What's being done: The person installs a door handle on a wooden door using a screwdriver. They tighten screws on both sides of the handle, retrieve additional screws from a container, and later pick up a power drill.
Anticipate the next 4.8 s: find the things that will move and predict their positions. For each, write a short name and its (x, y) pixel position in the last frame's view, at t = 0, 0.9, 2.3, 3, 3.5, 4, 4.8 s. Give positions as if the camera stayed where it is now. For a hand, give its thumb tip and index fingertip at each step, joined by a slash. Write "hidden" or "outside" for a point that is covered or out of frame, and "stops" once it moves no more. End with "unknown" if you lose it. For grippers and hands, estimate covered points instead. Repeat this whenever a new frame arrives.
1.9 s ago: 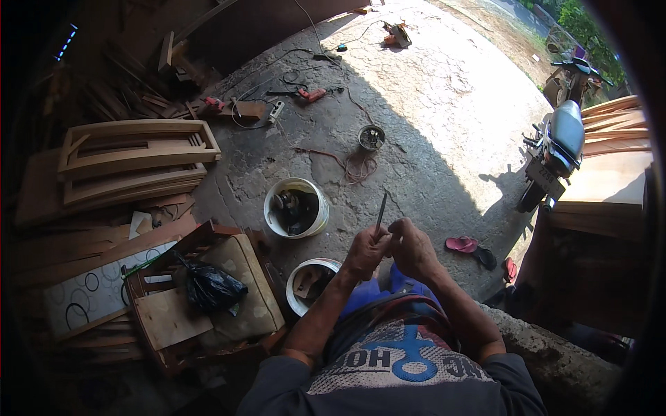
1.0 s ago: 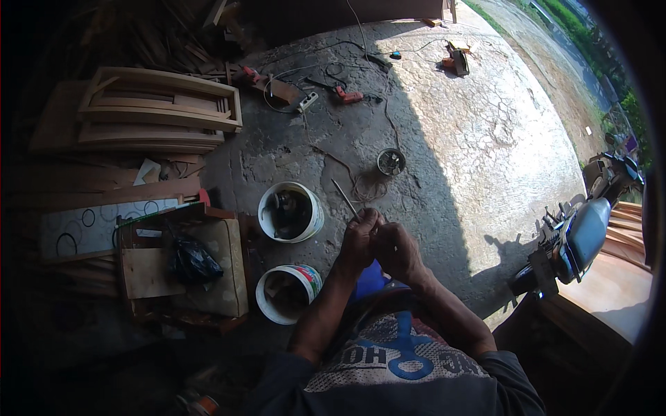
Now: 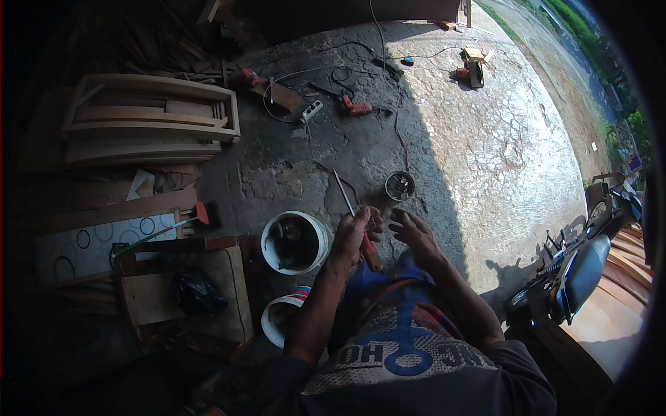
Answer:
screwdriver with red and yellow handle: (357, 223) (396, 193) (396, 218) (404, 277) (399, 270) (397, 268) (372, 267)
small clear plastic bag: hidden hidden hidden (410, 241) (406, 235) (406, 233) (389, 242)
handful of small screws: hidden (407, 191) (419, 189) (398, 198) (395, 199) hidden hidden
left hand: (365, 208)/(374, 213) (409, 196)/(400, 185) (395, 204)/(393, 207) (405, 269)/(404, 272) (403, 264)/(401, 266) (400, 263)/(399, 264) (372, 255)/(372, 257)
right hand: (402, 222)/(392, 216) (414, 175)/(401, 177) (423, 176)/(410, 178) (401, 200)/(398, 197) (399, 200)/(395, 199) (397, 201)/(396, 199) (432, 171)/(409, 175)

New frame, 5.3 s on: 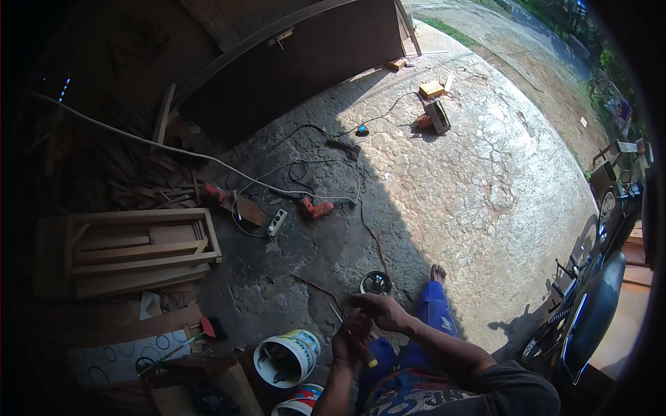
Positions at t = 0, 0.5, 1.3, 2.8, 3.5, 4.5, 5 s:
screwdriver with red and yellow handle: (353, 336) (398, 208) (377, 75) (296, 16) (304, 43) (305, 51) (306, 51)
dark wooden door: (297, 68) (297, 68) (297, 68) (296, 69) (303, 76) (305, 88) (304, 88)
left hand: (349, 321)/(356, 309) (399, 203)/(409, 189) (355, 73)/(377, 70) (295, 38)/(286, 40) (297, 45)/(287, 48) (300, 51)/(294, 62) (297, 53)/(295, 61)
right hand: (361, 316)/(353, 296) (422, 221)/(402, 194) (379, 81)/(375, 78) (292, 19)/(295, 22) (302, 42)/(304, 47) (307, 44)/(308, 52) (308, 45)/(308, 53)

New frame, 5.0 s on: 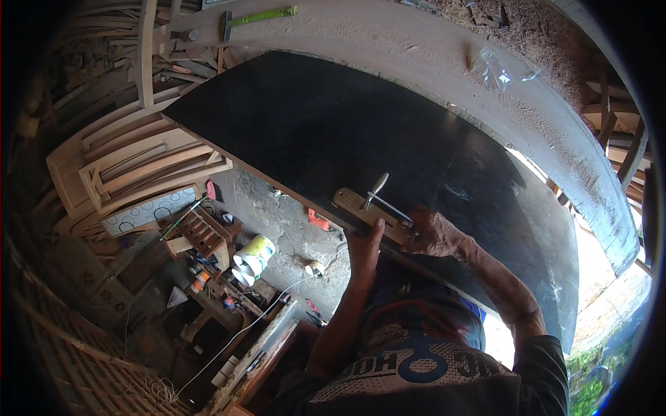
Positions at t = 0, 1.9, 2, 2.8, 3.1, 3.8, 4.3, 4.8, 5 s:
screwdriver with red and yellow handle: (408, 219) (408, 214) (407, 215) (430, 201) (432, 217) (425, 218) (425, 217) (429, 218) (431, 219)
dark wooden door: (385, 166) (402, 164) (401, 164) (400, 170) (398, 167) (389, 165) (388, 164) (393, 168) (395, 171)
left hand: (382, 221)/(368, 214) (351, 229)/(336, 198) (351, 230)/(332, 210) (383, 217)/(377, 212) stops
right hand: (405, 250)/(406, 224) (399, 244)/(407, 226) (399, 244)/(406, 226) (422, 219)/(414, 218) (416, 229)/(413, 230) (410, 234)/(411, 234) (407, 234)/(410, 232) (413, 233)/(412, 232) (417, 232)/(415, 230)

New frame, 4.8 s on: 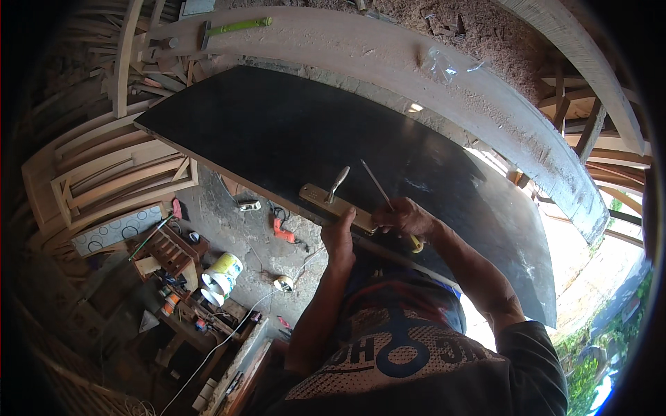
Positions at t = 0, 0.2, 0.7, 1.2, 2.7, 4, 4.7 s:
screwdriver with red and yellow handle: (391, 207) (394, 208) (386, 211) (385, 209) (397, 161) (421, 208) (414, 197)
dark wooden door: (354, 161) (356, 164) (354, 162) (354, 165) (357, 166) (351, 161) (337, 161)
right hand: (377, 222)/(377, 223) (382, 221)/(380, 220) (375, 223)/(377, 224) (373, 224)/(375, 224) (408, 193)/(405, 171) (437, 210)/(431, 207) (424, 196)/(425, 176)

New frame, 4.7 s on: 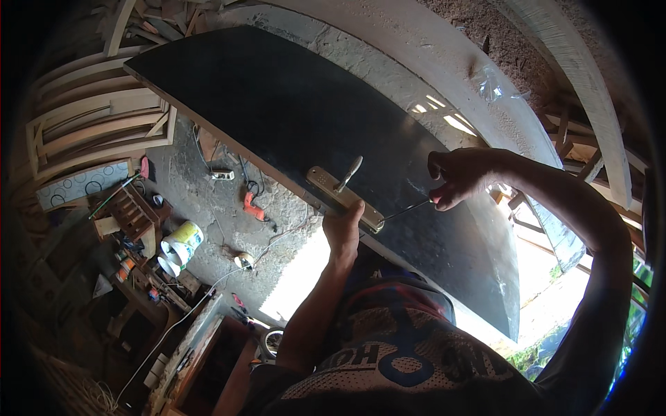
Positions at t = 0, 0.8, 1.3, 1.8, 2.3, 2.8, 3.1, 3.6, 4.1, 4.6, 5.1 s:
screwdriver with red and yellow handle: (429, 201) (427, 199) (431, 198) (430, 198) (431, 196) (429, 195) (433, 198) (432, 199) (431, 196) (438, 201) (404, 191)
left hand: (361, 200)/(354, 197) (366, 201)/(358, 199) (366, 202)/(357, 198) (366, 201)/(360, 200) (368, 202)/(361, 201) (366, 201)/(363, 204) (367, 201)/(361, 200) (369, 202)/(363, 201) (368, 201)/(362, 200) (368, 200)/(361, 199) (315, 219)/(341, 224)
right hand: (442, 203)/(443, 183) (444, 200)/(445, 188) (443, 197)/(448, 185) (451, 200)/(444, 187) (446, 197)/(445, 183) (446, 194)/(448, 181) (449, 202)/(443, 184) (453, 202)/(443, 188) (446, 198)/(443, 187) (449, 204)/(452, 189) (392, 208)/(393, 194)

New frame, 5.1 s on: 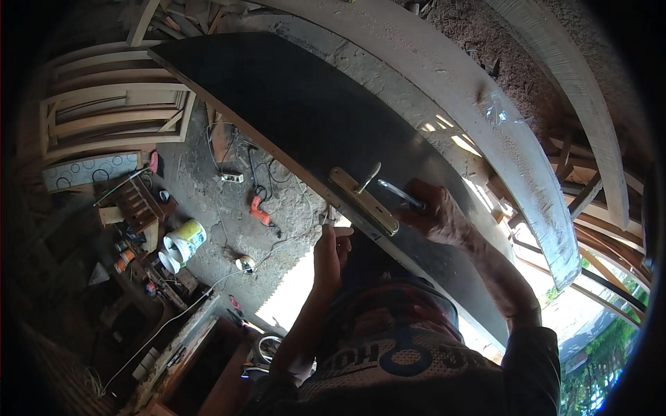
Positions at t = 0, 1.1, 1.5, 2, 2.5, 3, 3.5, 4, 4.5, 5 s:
screwdriver with red and yellow handle: (412, 201) (356, 149) (352, 147) (344, 151) (339, 150) (337, 152) (408, 146) (396, 154) stops
left hand: (328, 223)/(351, 230) (354, 177)/(294, 172) (353, 178)/(307, 164) (348, 181)/(305, 170) (348, 182)/(306, 170) (347, 183)/(304, 172) (347, 178)/(306, 172) (347, 180)/(309, 173) (350, 177)/(309, 170) (347, 180)/(301, 171)
right hand: (401, 216)/(402, 204) (350, 163)/(349, 167) (344, 164)/(342, 166) (339, 172)/(336, 169) (339, 173)/(333, 169) (336, 174)/(333, 166) (432, 165)/(413, 146) (428, 160)/(406, 148) stops

